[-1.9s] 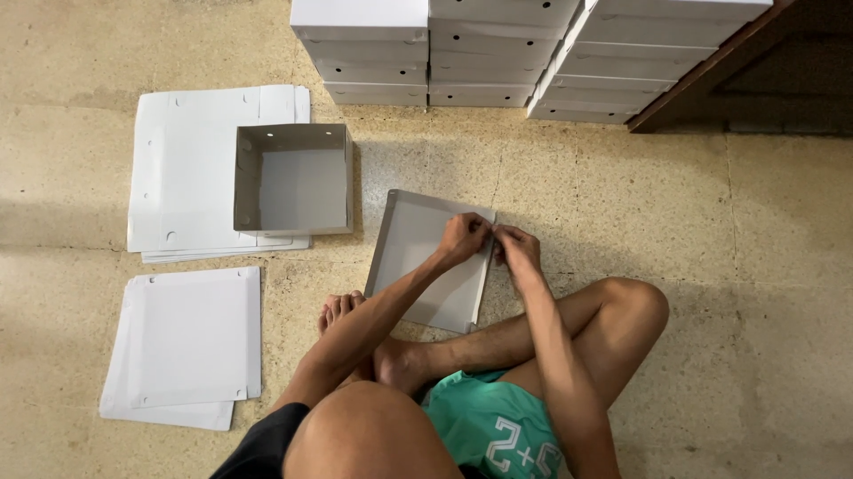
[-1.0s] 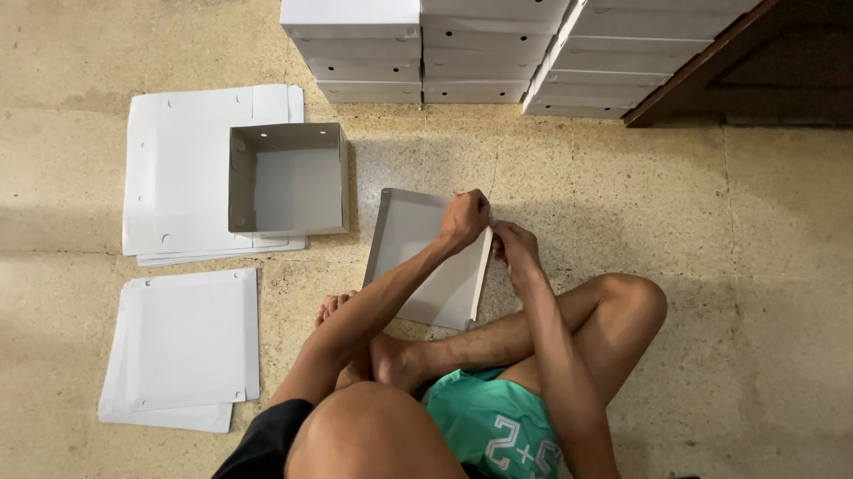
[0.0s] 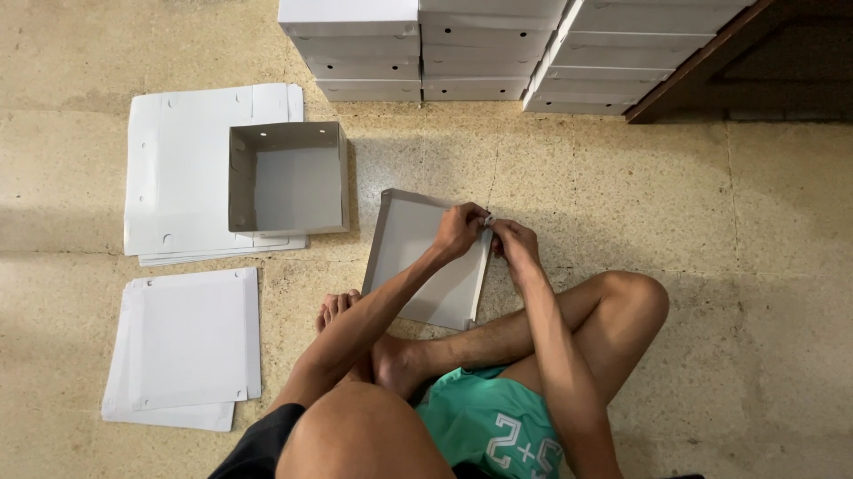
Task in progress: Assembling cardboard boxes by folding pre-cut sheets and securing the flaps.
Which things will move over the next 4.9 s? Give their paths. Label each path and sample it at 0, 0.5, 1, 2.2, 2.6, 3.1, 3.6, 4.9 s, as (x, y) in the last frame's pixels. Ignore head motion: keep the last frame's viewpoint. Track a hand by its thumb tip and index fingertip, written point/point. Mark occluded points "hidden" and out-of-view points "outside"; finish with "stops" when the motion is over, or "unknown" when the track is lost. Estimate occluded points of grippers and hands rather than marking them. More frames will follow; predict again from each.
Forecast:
shallow grey cardboard box lid: (426, 259) (427, 258) (427, 259) (459, 227) (437, 215) (412, 216) (405, 215) (401, 206)
left hand: (481, 222)/(487, 219) (479, 222)/(486, 219) (487, 224)/(486, 221) (469, 297)/(473, 294) (426, 278)/(430, 269) (467, 293)/(460, 278) (455, 287)/(446, 276) (446, 273)/(444, 264)
right hand: (492, 224)/(489, 228) (492, 225)/(488, 228) (494, 225)/(489, 229) (539, 226)/(559, 214) (510, 233)/(513, 233) (470, 260)/(473, 267) (457, 264)/(461, 275) (456, 260)/(453, 269)

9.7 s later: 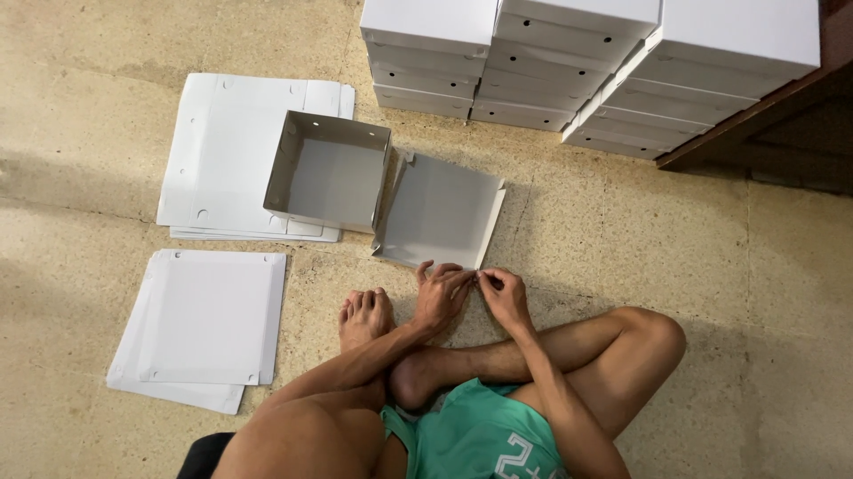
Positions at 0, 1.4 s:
shallow grey cardboard box lid: (439, 213) (458, 231)
left hand: (470, 280)/(474, 273) (479, 297)/(479, 292)
right hand: (481, 272)/(477, 277) (495, 290)/(504, 304)

